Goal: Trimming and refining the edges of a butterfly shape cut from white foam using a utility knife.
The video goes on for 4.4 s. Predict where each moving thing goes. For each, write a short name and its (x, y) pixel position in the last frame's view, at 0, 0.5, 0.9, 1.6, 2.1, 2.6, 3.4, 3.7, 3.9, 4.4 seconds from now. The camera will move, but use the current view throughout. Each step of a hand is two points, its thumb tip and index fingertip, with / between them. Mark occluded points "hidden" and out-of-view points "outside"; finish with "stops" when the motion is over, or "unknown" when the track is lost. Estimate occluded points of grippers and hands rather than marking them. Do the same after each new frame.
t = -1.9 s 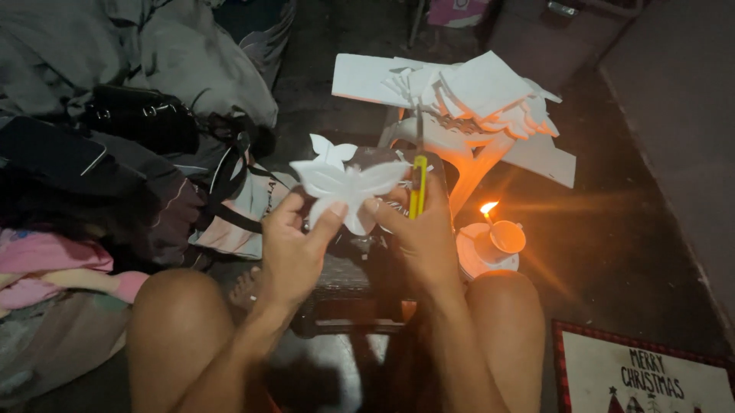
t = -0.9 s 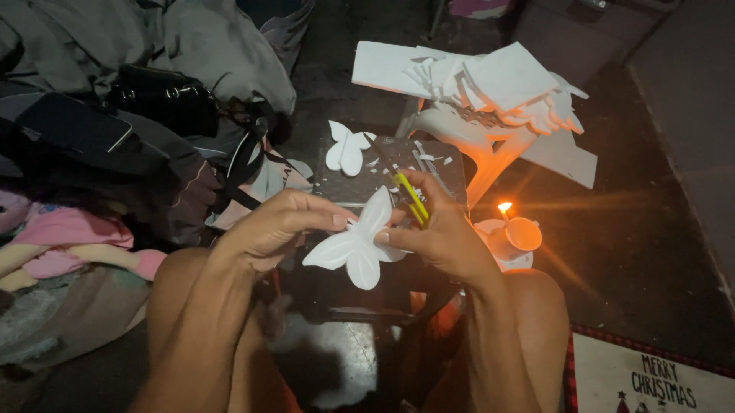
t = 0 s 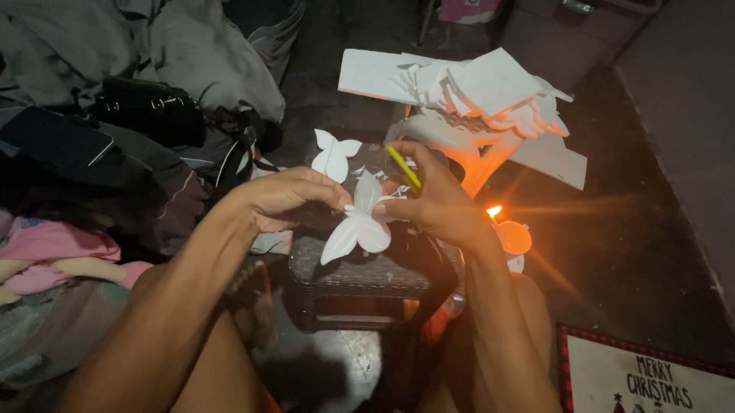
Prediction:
large white foam butterfly: (361, 218) (388, 171) (414, 137) (350, 192) (347, 200) (347, 200) (389, 162) (368, 169) (359, 167) (349, 152)
yellow utility knife: (400, 163) (445, 130) (485, 135) (415, 163) (410, 168) (410, 169) (463, 159) (443, 159) (432, 155) (377, 164)
left hand: (343, 206)/(349, 206) (350, 188)/(357, 195) (309, 151)/(307, 170) (342, 168)/(338, 153) (338, 175)/(342, 171) (344, 175)/(351, 176) (336, 149)/(339, 152) (374, 168)/(364, 177) (364, 163)/(360, 173) (346, 161)/(340, 155)
right hand: (379, 210)/(388, 149) (404, 172)/(424, 135) (435, 145)/(468, 126) (373, 193)/(396, 161) (366, 199)/(390, 162) (368, 200)/(389, 166) (409, 169)/(448, 147) (385, 175)/(427, 145) (378, 178)/(417, 147) (377, 194)/(375, 163)

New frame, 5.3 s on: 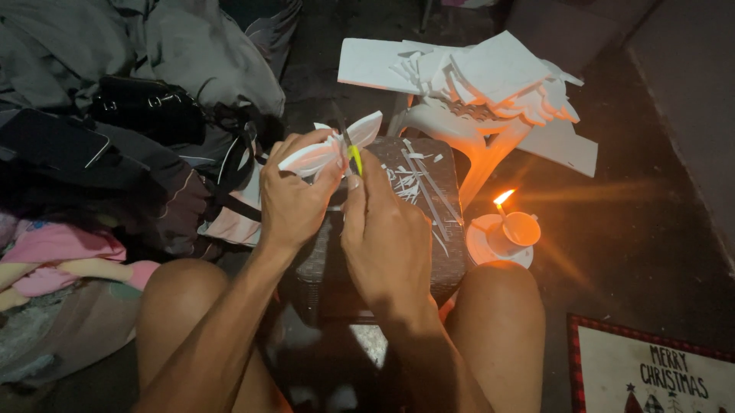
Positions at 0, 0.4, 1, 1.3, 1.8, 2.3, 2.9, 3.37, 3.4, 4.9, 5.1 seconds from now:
large white foam butterfly: (335, 148) (334, 150) (332, 147) (332, 148) (330, 148) (325, 148) (330, 150) (360, 208) (362, 210) (339, 186) (335, 178)
yellow utility knife: (355, 157) (350, 160) (349, 160) (347, 158) (344, 160) (345, 170) (356, 177) (428, 140) (422, 140) (391, 174) (383, 173)
left hand: (345, 166)/(337, 136) (341, 163)/(340, 146) (335, 161)/(336, 146) (337, 162)/(336, 147) (336, 162)/(333, 147) (328, 161)/(328, 148) (332, 161)/(330, 155) (362, 210)/(357, 206) (366, 214)/(361, 208) (339, 190)/(336, 184) (336, 176)/(329, 179)
right hand: (359, 186)/(359, 154) (355, 187)/(357, 158) (353, 190)/(354, 159) (354, 187)/(353, 156) (353, 189)/(352, 163) (352, 201)/(353, 177) (365, 204)/(357, 185) (405, 162)/(422, 124) (399, 166)/(420, 123) (396, 201)/(393, 179) (386, 203)/(385, 178)

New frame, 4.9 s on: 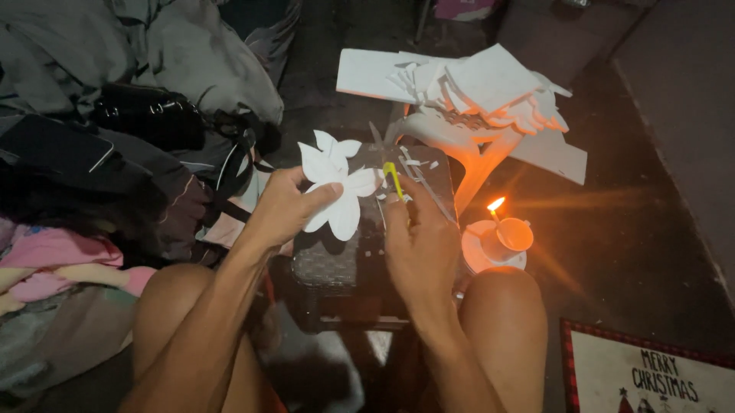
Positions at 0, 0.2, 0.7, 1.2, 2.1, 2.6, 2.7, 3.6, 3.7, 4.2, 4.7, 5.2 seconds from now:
large white foam butterfly: (340, 188) (336, 180) (336, 163) (334, 162) (334, 161) (337, 161) (336, 161) (340, 168) (339, 167) (338, 168) (337, 172) (337, 180)
yellow utility knife: (392, 177) (384, 175) (352, 178) (349, 177) (348, 179) (353, 178) (352, 180) (355, 176) (354, 176) (353, 180) (384, 181) (446, 144)
left hand: (340, 192)/(336, 186) (338, 178)/(330, 181) (339, 171)/(326, 175) (341, 169)/(328, 173) (335, 169)/(324, 173) (336, 168)/(324, 174) (332, 167)/(326, 171) (337, 174)/(332, 171) (335, 173)/(328, 169) (335, 172)/(330, 169) (331, 179)/(322, 180) (334, 182)/(328, 183)
right hand: (396, 203)/(394, 181) (387, 204)/(386, 180) (357, 213)/(360, 182) (355, 212)/(358, 182) (357, 210)/(354, 187) (363, 209)/(353, 185) (362, 213)/(351, 189) (369, 204)/(355, 181) (370, 205)/(356, 183) (367, 208)/(353, 186) (411, 208)/(390, 192) (453, 164)/(445, 157)

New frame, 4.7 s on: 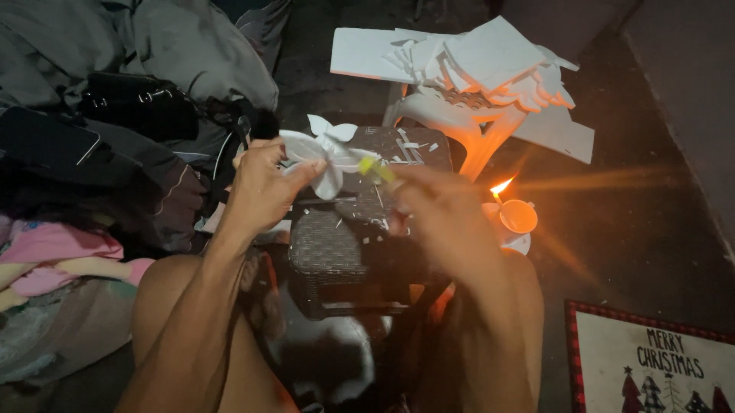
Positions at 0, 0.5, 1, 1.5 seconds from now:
yellow utility knife: (373, 169) (438, 126) (375, 150) (344, 160)
right hand: (402, 196)/(381, 179) (446, 148)/(438, 141) (382, 181)/(376, 159) (354, 193)/(355, 165)

